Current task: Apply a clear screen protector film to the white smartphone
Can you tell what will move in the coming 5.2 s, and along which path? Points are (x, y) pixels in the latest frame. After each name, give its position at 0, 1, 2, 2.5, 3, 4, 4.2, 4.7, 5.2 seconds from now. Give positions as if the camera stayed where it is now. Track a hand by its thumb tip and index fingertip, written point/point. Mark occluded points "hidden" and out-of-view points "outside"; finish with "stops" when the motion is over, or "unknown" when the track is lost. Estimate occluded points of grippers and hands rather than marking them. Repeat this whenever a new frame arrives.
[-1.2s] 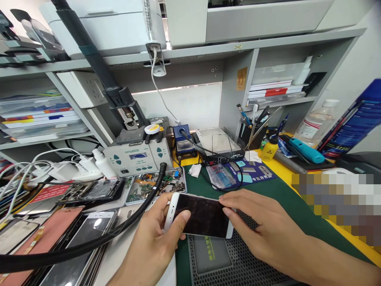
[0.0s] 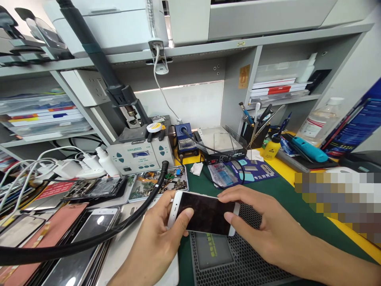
white smartphone with black screen: (204, 214) (204, 217) (232, 246) (228, 240) (209, 242) (151, 228) (185, 251) (261, 272) (240, 285)
clear screen protector film: (205, 214) (206, 214) (216, 230) (231, 207) (261, 138) (244, 173) (249, 184) (251, 157) (237, 157)
left hand: (194, 208)/(191, 208) (195, 208)/(193, 206) (214, 261)/(201, 194) (206, 248)/(196, 189) (185, 219)/(189, 188) (154, 185)/(177, 182) (175, 196)/(200, 202) (216, 199)/(235, 209) (213, 226)/(207, 214)
right hand: (230, 210)/(220, 203) (213, 205)/(211, 204) (221, 214)/(225, 216) (238, 188)/(234, 192) (271, 136)/(268, 139) (256, 159)/(260, 160) (260, 163)/(261, 164) (264, 153)/(267, 150) (260, 155)/(255, 145)

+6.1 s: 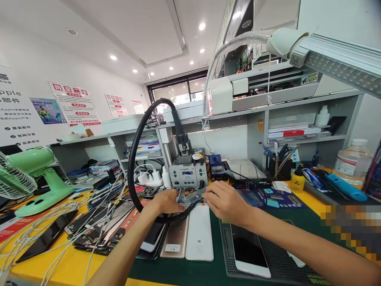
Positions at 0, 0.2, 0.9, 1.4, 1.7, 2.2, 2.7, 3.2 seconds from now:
clear screen protector film: (192, 196) (193, 196) (189, 196) (200, 176) (222, 179) (188, 244) (185, 251) (193, 247)
narrow translucent backing strip: hidden hidden (176, 196) (175, 180) (173, 201) (169, 222) (170, 228) (177, 235)
left hand: (182, 205)/(178, 200) (184, 204)/(181, 199) (180, 182)/(179, 183) (178, 182)/(174, 184) (177, 193)/(173, 195) (172, 218)/(171, 221) (177, 210)/(173, 220) (174, 210)/(176, 219)
right hand: (208, 195)/(205, 200) (209, 195)/(206, 199) (203, 194)/(203, 200) (208, 172)/(208, 171) (221, 174)/(219, 158) (187, 230)/(202, 249) (184, 235)/(199, 255) (193, 238)/(207, 260)

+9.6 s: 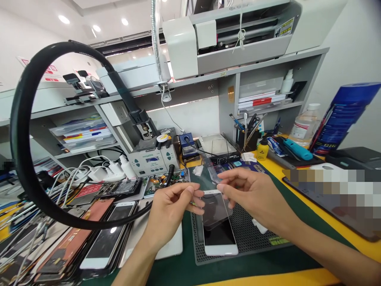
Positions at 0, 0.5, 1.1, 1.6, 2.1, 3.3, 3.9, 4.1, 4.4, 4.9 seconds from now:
left hand: (197, 185)/(201, 189) (195, 185)/(201, 189) (201, 190)/(203, 191) (205, 192)/(204, 189) (208, 196)/(207, 197) (207, 192)/(206, 184) (200, 190)/(210, 183) stops
right hand: (217, 184)/(217, 181) (216, 183)/(217, 178) (215, 187)/(216, 192) (216, 187)/(217, 192) (216, 188)/(214, 193) (220, 185)/(217, 185) (220, 184)/(220, 184) stops

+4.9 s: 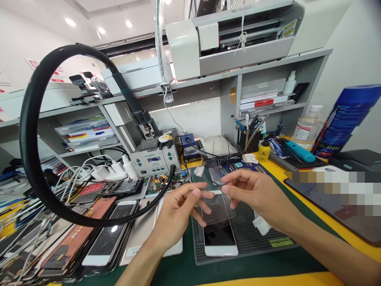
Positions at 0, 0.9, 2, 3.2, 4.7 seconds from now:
right hand: (221, 185)/(223, 185) (220, 189)/(222, 185) (219, 191)/(224, 192) (222, 188)/(228, 194) (225, 188)/(229, 194)

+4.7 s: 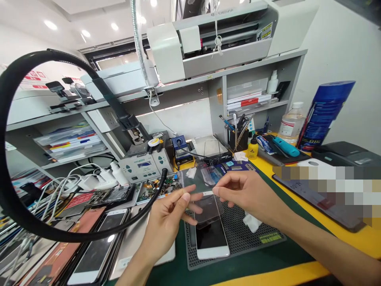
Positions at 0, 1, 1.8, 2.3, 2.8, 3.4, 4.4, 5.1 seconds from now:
clear screen protector film: (202, 194) (202, 195) (202, 196) (201, 196) (199, 199) (206, 201) (205, 221) (197, 227)
left hand: (192, 193)/(197, 186) (192, 194)/(200, 190) (192, 194)/(200, 193) (192, 195)/(202, 196) (191, 195)/(201, 200) (198, 199)/(207, 204) (196, 196)/(199, 201) (202, 199)/(199, 217)
right hand: (212, 189)/(217, 195) (213, 190)/(216, 194) (213, 190)/(217, 195) (211, 192)/(213, 194) (212, 192)/(216, 201) (211, 185)/(210, 185) (208, 194)/(208, 196) (208, 200)/(212, 200)

